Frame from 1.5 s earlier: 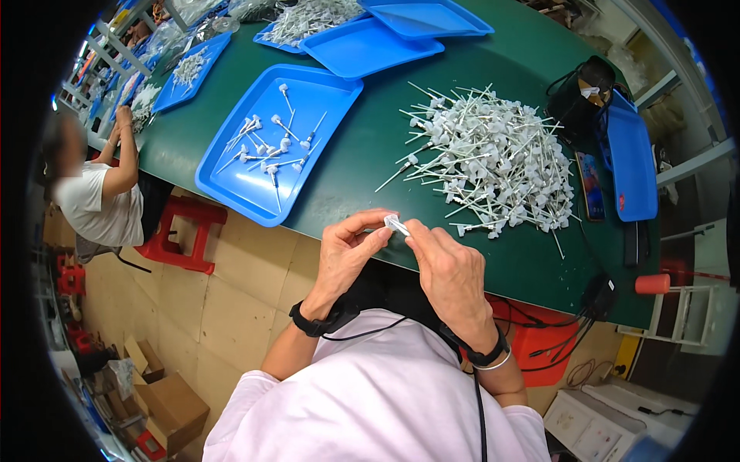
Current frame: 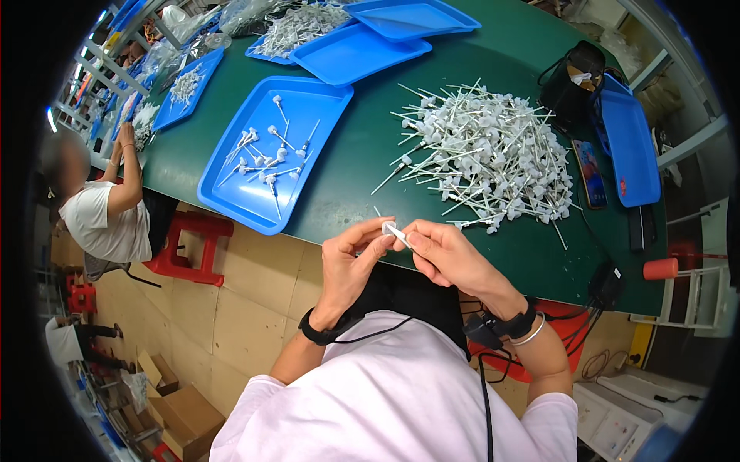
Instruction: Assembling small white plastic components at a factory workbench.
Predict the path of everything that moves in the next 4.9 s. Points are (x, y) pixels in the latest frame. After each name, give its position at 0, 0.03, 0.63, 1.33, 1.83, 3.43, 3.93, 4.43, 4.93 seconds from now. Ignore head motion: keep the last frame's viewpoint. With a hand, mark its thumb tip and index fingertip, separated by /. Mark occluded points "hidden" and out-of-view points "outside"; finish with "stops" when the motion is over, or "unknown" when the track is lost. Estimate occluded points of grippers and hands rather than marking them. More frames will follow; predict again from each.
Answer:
white plastic component with stem: (385, 226) (385, 227) (381, 225) (379, 223) (379, 224) (379, 221) (379, 219) (375, 219) (356, 209)
left hand: (389, 240)/(389, 220) (390, 240)/(389, 219) (383, 238)/(382, 218) (382, 235)/(380, 217) (384, 237)/(380, 218) (379, 225)/(382, 215) (376, 221)/(382, 211) (370, 220)/(378, 212) (350, 211)/(356, 204)
right hand: (409, 236)/(403, 252) (408, 236)/(403, 249) (403, 238)/(406, 240) (403, 240)/(411, 235) (405, 242)/(412, 238) (425, 241)/(411, 254) (421, 244)/(411, 244) stops

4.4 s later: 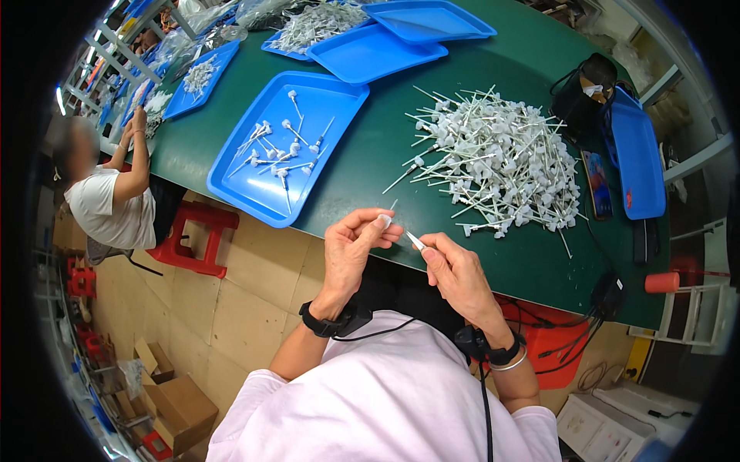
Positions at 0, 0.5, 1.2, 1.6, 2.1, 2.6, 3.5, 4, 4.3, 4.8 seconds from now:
white-tipped tweezers: (417, 243) (420, 245) (448, 246) (454, 244) (430, 231) (426, 232) (414, 227) (408, 224) stops
white plastic component with stem: (385, 218) (367, 208) (292, 125) stops
white plastic component with stem: (412, 167) (412, 167) (422, 170) (417, 158) (412, 224) (403, 221) (383, 216) (393, 215) stops
left hand: (381, 219)/(389, 211) (362, 209)/(368, 202) (414, 167)/(410, 166) (414, 164)/(410, 162) (418, 234)/(420, 224) (412, 230)/(416, 223) (392, 228)/(392, 214) (397, 228)/(394, 212) stops
right hand: (425, 249)/(422, 250) (427, 250)/(420, 248) (455, 253)/(443, 254) (460, 250)/(448, 250) (438, 234)/(432, 223) (433, 237)/(427, 225) (422, 238)/(420, 224) (416, 236)/(418, 222) stops

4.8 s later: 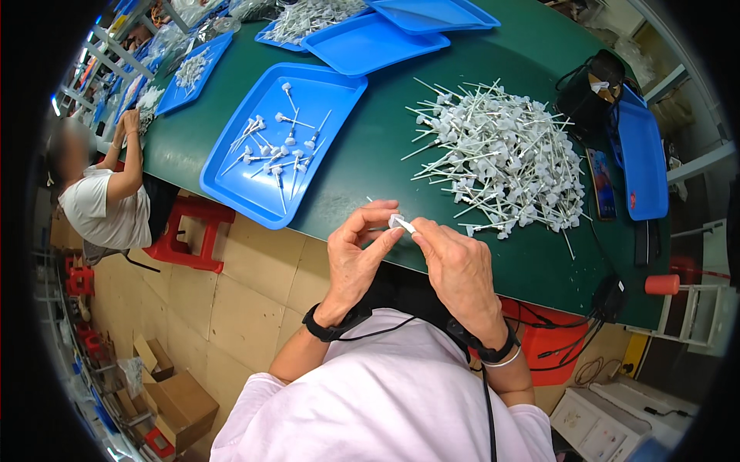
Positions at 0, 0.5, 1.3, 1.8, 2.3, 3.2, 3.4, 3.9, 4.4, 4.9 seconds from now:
white-tipped tweezers: (407, 226) (409, 234) (407, 229) (411, 228) (408, 227) (410, 231) (413, 235) (420, 240) (424, 248) (436, 251)
left hand: (399, 232)/(394, 215) (397, 233)/(394, 217) (396, 233)/(392, 215) (396, 229)/(390, 213) (396, 230)/(388, 214) (397, 233)/(391, 216) (397, 235)/(391, 216) (390, 225)/(391, 211) (389, 222)/(389, 215) (391, 218)/(396, 214)
right hand: (417, 237)/(419, 227) (417, 228)/(408, 250) (415, 235)/(420, 233) (419, 238)/(426, 231) (416, 238)/(424, 233) (418, 231)/(408, 245) (421, 230)/(408, 249) (433, 243)/(419, 253) (437, 251)/(423, 258) (445, 255)/(433, 261)

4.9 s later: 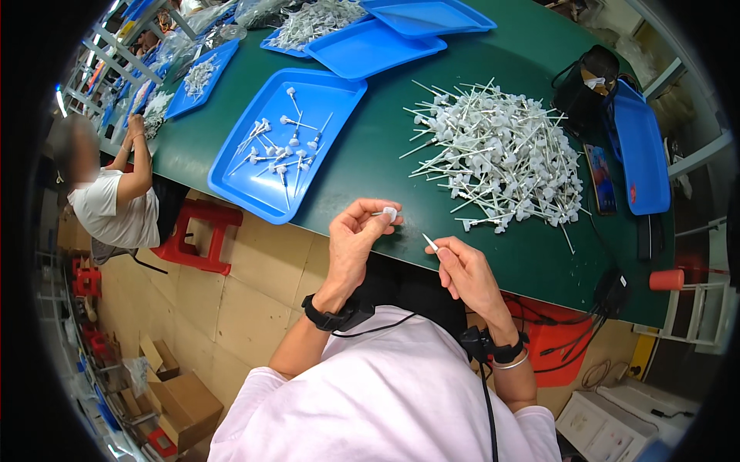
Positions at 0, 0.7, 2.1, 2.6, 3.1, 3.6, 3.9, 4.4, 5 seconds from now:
white-tipped tweezers: (432, 245) (476, 218) (407, 226) stops
white plastic component with stem: (469, 223) (465, 217) (394, 221) stops
left hand: (387, 212)/(392, 209) (400, 219)/(407, 210) (400, 230)/(398, 212) (402, 233)/(400, 215) (398, 231)/(395, 213) (399, 233)/(397, 214) (402, 233)/(400, 213) (397, 232)/(402, 213) (394, 227)/(396, 208)
right hand: (441, 248)/(430, 255) (476, 224)/(478, 211) (417, 236)/(419, 227) (418, 237)/(421, 224) (417, 240)/(420, 229) (415, 238)/(415, 227) (417, 238)/(416, 227) (422, 236)/(419, 227) (416, 225)/(408, 236)

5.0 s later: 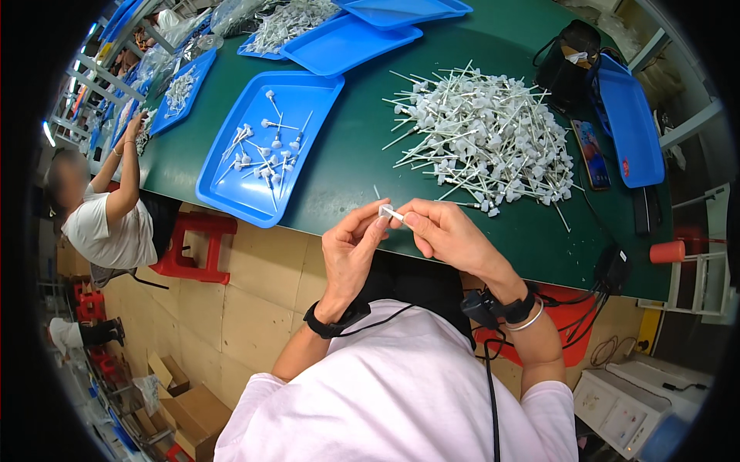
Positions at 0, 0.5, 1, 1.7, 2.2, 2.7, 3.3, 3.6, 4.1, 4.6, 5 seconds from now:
white-tipped tweezers: (398, 216) (396, 216) (398, 211) (397, 213) (400, 218) (398, 214) (421, 218) (466, 225) (489, 213) (485, 216) (428, 226)
white plastic component with stem: (384, 209) (384, 208) (382, 206) (381, 208) (382, 209) (381, 206) (377, 202) (373, 205) (322, 192) hidden hidden
white plastic component with stem: (476, 206) (476, 206) (476, 206) (476, 206) (476, 206) (476, 206) (476, 206) (476, 206) (477, 206) (468, 210) (412, 227)
left hand: (382, 220)/(383, 201) (383, 220)/(383, 199) (382, 216)/(380, 199) (384, 221)/(379, 202) (381, 219)/(383, 201) (382, 217)/(381, 199) (375, 208)/(377, 194) (371, 206)/(373, 199) (315, 192)/(320, 184) (323, 205)/(319, 186) (411, 228)/(413, 215)
right hand: (404, 216)/(398, 228) (404, 221)/(408, 217) (408, 222)/(411, 214) (406, 222)/(410, 216) (407, 215)/(399, 234) (406, 222)/(409, 215) (431, 223)/(424, 224) (466, 233)/(468, 226) (493, 217)/(493, 204) (489, 220)/(483, 206) (438, 228)/(428, 207)

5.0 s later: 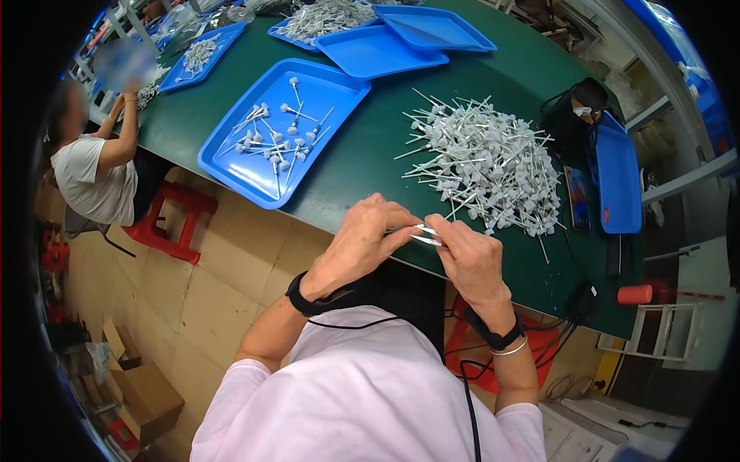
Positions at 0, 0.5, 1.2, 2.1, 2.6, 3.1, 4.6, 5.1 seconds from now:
white plastic component with stem: (416, 233) (431, 230) (413, 224) stops
right hand: (437, 239)/(435, 218) (436, 240)/(439, 223) (431, 246)/(434, 228) (433, 245)/(436, 226) (429, 243)/(433, 230) (428, 243)/(431, 230) stops

